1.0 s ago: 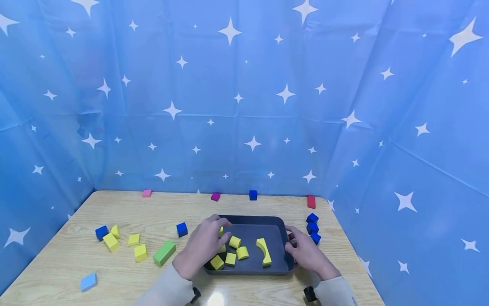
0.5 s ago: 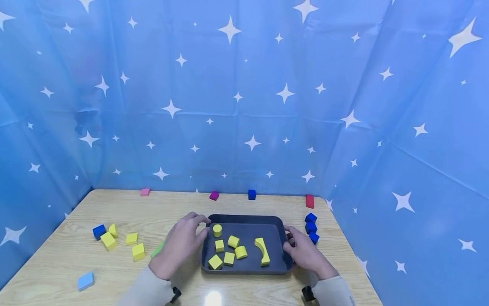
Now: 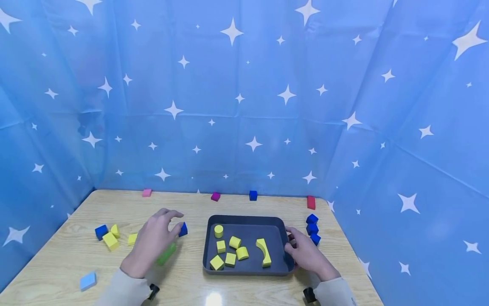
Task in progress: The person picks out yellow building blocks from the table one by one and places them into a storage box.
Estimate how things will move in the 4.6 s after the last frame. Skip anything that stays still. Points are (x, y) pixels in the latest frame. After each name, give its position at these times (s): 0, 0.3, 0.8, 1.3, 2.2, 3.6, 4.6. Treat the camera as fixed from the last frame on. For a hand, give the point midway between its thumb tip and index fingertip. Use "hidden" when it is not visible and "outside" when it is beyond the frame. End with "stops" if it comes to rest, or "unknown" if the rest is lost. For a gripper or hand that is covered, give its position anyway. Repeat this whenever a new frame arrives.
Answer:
flat yellow square block: (133, 239) hidden hidden hidden (136, 234) (154, 223) (203, 224)
left hand: (187, 222) (169, 222) (152, 229) (152, 233) (149, 237) (166, 223) (215, 226)

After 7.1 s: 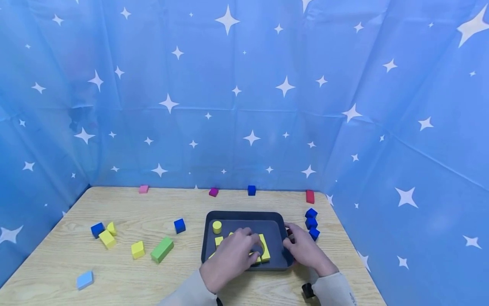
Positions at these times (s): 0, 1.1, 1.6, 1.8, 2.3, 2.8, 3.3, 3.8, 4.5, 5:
left hand: (266, 252) (244, 240) (227, 235) (220, 235) (195, 234) (168, 233) (149, 238) (146, 241) (147, 248) (148, 243)

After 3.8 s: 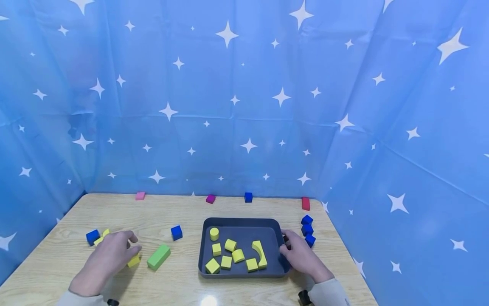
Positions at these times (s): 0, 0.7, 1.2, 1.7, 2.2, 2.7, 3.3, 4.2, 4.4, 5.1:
yellow cube block: (134, 259) (135, 251) (135, 246) (136, 242) (146, 237) (164, 233) (178, 229) (215, 222) (221, 220) (242, 224)
left hand: (143, 248) (144, 254) (145, 250) (146, 244) (156, 239) (174, 233) (189, 231) (224, 223) (230, 222) (251, 227)

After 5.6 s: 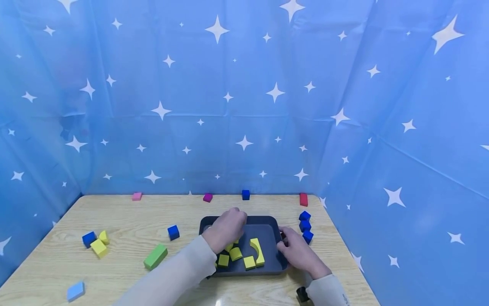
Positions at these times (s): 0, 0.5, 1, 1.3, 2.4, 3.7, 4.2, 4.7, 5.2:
left hand: (249, 230) (248, 228) (245, 226) (242, 224) (208, 219) (135, 223) (119, 230) (116, 233) (117, 233)

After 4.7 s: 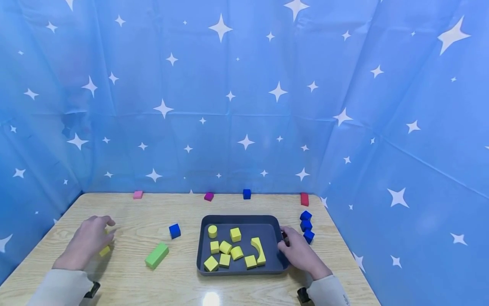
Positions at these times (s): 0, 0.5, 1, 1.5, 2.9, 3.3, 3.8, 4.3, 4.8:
yellow half-round block: hidden (107, 231) (111, 227) (120, 224) (180, 224) (193, 228) (203, 237) (205, 242) (206, 243)
left hand: (117, 231) (118, 232) (122, 227) (130, 223) (191, 226) (203, 231) (213, 240) stops

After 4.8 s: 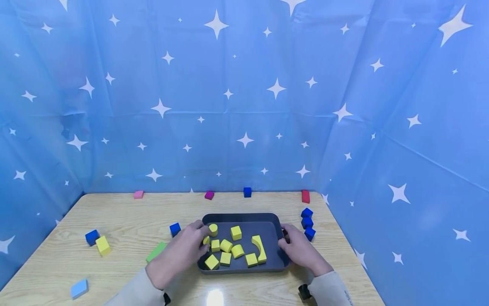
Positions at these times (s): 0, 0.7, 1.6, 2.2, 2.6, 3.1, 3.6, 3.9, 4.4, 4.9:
left hand: (215, 242) (203, 236) (174, 230) (148, 227) (133, 230) (122, 236) (119, 239) (118, 243) (116, 246) (119, 244)

